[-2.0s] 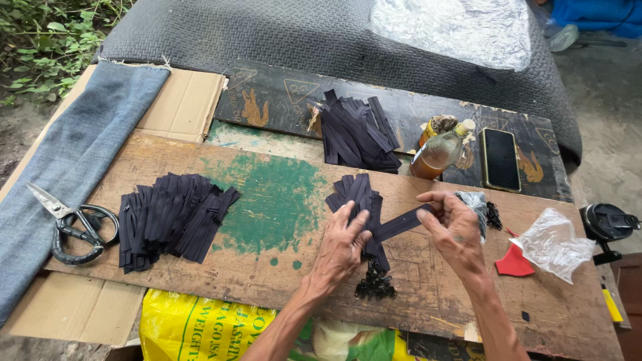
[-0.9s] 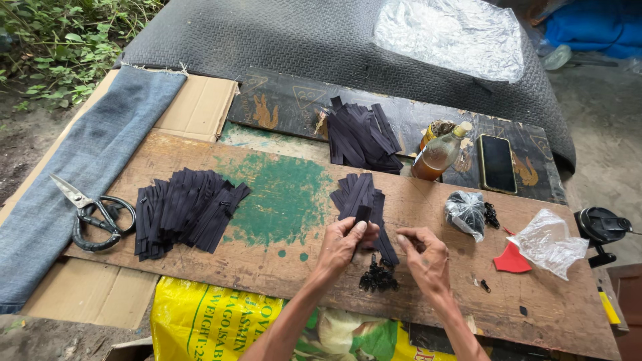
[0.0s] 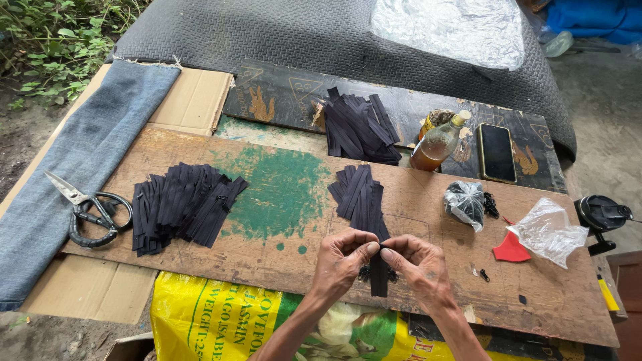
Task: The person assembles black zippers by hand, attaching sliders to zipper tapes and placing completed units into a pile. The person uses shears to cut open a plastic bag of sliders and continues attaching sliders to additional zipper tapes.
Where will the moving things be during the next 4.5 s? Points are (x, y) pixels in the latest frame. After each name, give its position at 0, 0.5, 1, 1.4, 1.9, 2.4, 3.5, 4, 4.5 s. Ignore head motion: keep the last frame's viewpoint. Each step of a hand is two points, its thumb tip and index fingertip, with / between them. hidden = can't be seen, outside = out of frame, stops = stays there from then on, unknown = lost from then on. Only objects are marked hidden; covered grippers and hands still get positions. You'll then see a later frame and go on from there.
black zipper tape: (378, 269) (376, 263) (373, 270) (370, 274) (333, 266) (340, 270) (367, 295) stops
small black zipper slider: hidden hidden hidden hidden hidden (371, 246) (382, 262) stops
left hand: (376, 246)/(377, 240) (376, 247)/(376, 242) (370, 240)/(372, 243) (378, 251)/(377, 246) (340, 249)/(340, 244) (346, 252)/(346, 249) (375, 266)/(379, 267) stops
right hand: (385, 256)/(385, 247) (384, 253)/(382, 247) (387, 240)/(382, 236) (387, 241)/(381, 239) (386, 265)/(383, 261) (386, 251)/(376, 246) (392, 263)/(388, 255) (387, 267)/(385, 256) (387, 270)/(386, 258)

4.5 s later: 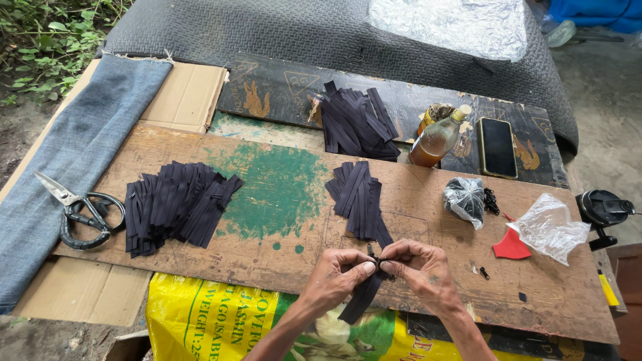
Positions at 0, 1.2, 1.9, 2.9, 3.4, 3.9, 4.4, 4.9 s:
black zipper tape: (364, 295) (365, 297) (368, 293) (377, 261) (376, 260) (376, 262) (376, 265) (374, 275)
small black zipper slider: (378, 262) (381, 261) (381, 258) (381, 243) (381, 245) stops
left hand: (372, 267)/(375, 268) (375, 269)/(377, 271) (376, 266)/(379, 267) (374, 240)/(377, 246) (376, 242)/(375, 247) (376, 245)/(375, 251) (377, 246)/(377, 252) (378, 251)/(382, 254)
right hand: (385, 269)/(384, 257) (390, 264)/(386, 257) (384, 264)/(383, 256) (391, 247)/(389, 223) (386, 252)/(387, 227) (384, 253)/(386, 231) (386, 253)/(380, 240) (390, 256)/(387, 244)

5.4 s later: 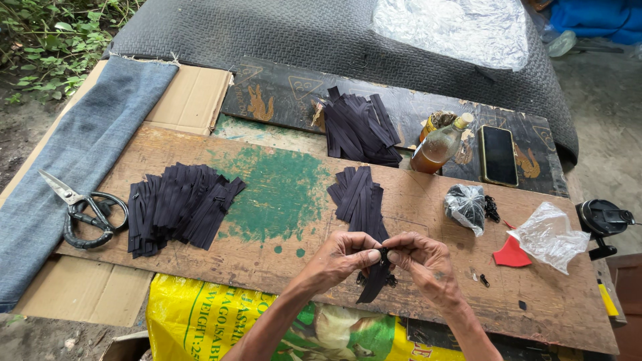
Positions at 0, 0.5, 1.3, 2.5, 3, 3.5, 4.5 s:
black zipper tape: (375, 279) (378, 277) (379, 279) (374, 262) (373, 261) (373, 261) (370, 268)
small black zipper slider: (384, 254) (384, 253) (383, 251) (377, 243) (377, 244) (376, 244) (378, 252)
left hand: (379, 254)/(383, 256) (379, 254)/(382, 256) (377, 251)/(380, 253) (371, 241)/(374, 239) (368, 243)/(366, 246) (368, 242)/(363, 247) (372, 240)/(372, 241)
right hand: (391, 259)/(388, 246) (392, 259)/(389, 248) (389, 255)/(391, 243) (380, 254)/(381, 244) stops

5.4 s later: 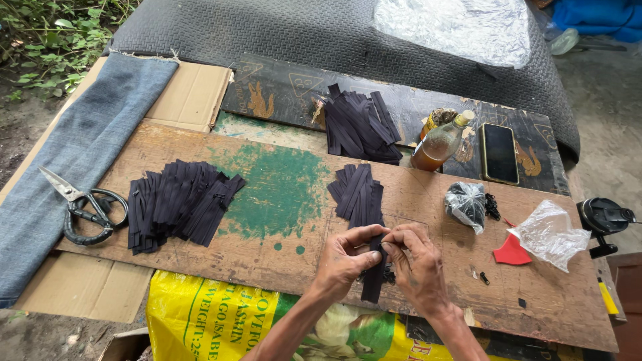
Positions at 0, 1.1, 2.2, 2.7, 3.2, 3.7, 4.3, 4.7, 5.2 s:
left hand: (381, 257)/(382, 229) (373, 236)/(377, 242) (376, 259)/(378, 244) (381, 267)/(384, 244) (373, 234)/(372, 244) (373, 239)/(373, 229) (377, 258)/(368, 228) (372, 235)/(367, 250) (369, 238)/(364, 253)
right hand: (386, 244)/(387, 243) (380, 247)/(377, 247) (379, 248)/(377, 244) (381, 244)/(384, 240) (380, 247)/(382, 242) (379, 253)/(378, 250) (384, 249)/(385, 245) (379, 251)/(379, 248) (377, 255)/(375, 252)

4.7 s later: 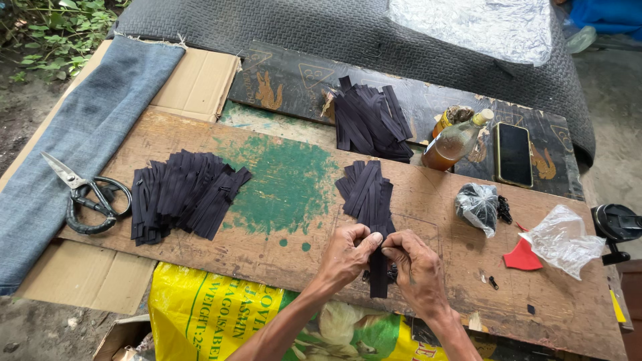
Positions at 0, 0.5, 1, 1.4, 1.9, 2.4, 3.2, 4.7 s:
black zipper tape: (378, 268) (375, 272) (370, 269) (370, 267) (341, 217) (362, 241) (381, 276) (366, 280)
left hand: (379, 234)/(373, 248) (376, 236)/(370, 251) (363, 233)/(363, 246) (367, 234)/(364, 248) (338, 201)/(340, 216) (349, 215)/(358, 224) (383, 259)/(385, 254) (373, 255)/(375, 260)
right hand: (386, 249)/(386, 247) (383, 254)/(382, 251) (375, 261)/(371, 248) (378, 258)/(375, 251) (370, 293)/(361, 296) (381, 280)/(381, 258) (388, 269)/(387, 258) (409, 253)/(405, 249)

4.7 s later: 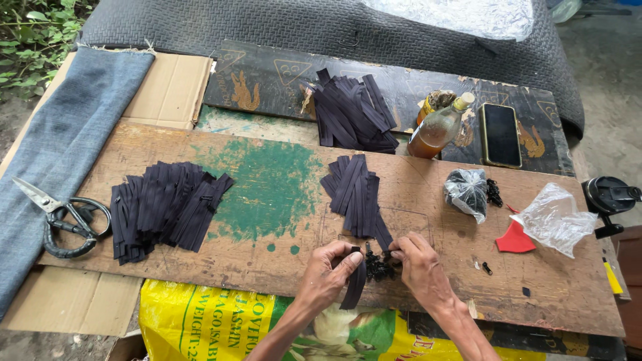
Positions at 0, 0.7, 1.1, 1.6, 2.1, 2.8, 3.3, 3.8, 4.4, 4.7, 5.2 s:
black zipper tape: (355, 281) (368, 288) (368, 293) (365, 298) (366, 293) (365, 295) (370, 271) (373, 277) (373, 279) stops
small black zipper slider: (389, 253) (393, 248) (385, 262) (381, 263) (384, 262) (380, 261) (376, 251) (376, 265) (376, 267) stops
left hand: (361, 255)/(363, 259) (373, 261)/(378, 259) (377, 265)/(381, 268) (376, 266)/(378, 270) (376, 265)/(377, 269) (376, 266)/(377, 269) (368, 252)/(370, 256) (369, 264)/(369, 270) (371, 268)/(368, 273) stops
right hand: (398, 249)/(394, 246) (401, 251)/(395, 242) (395, 261)/(390, 251) (386, 268)/(383, 261) (391, 263)/(387, 255) (385, 266)/(381, 260) (378, 259)/(378, 238) (383, 275)/(382, 240) stops

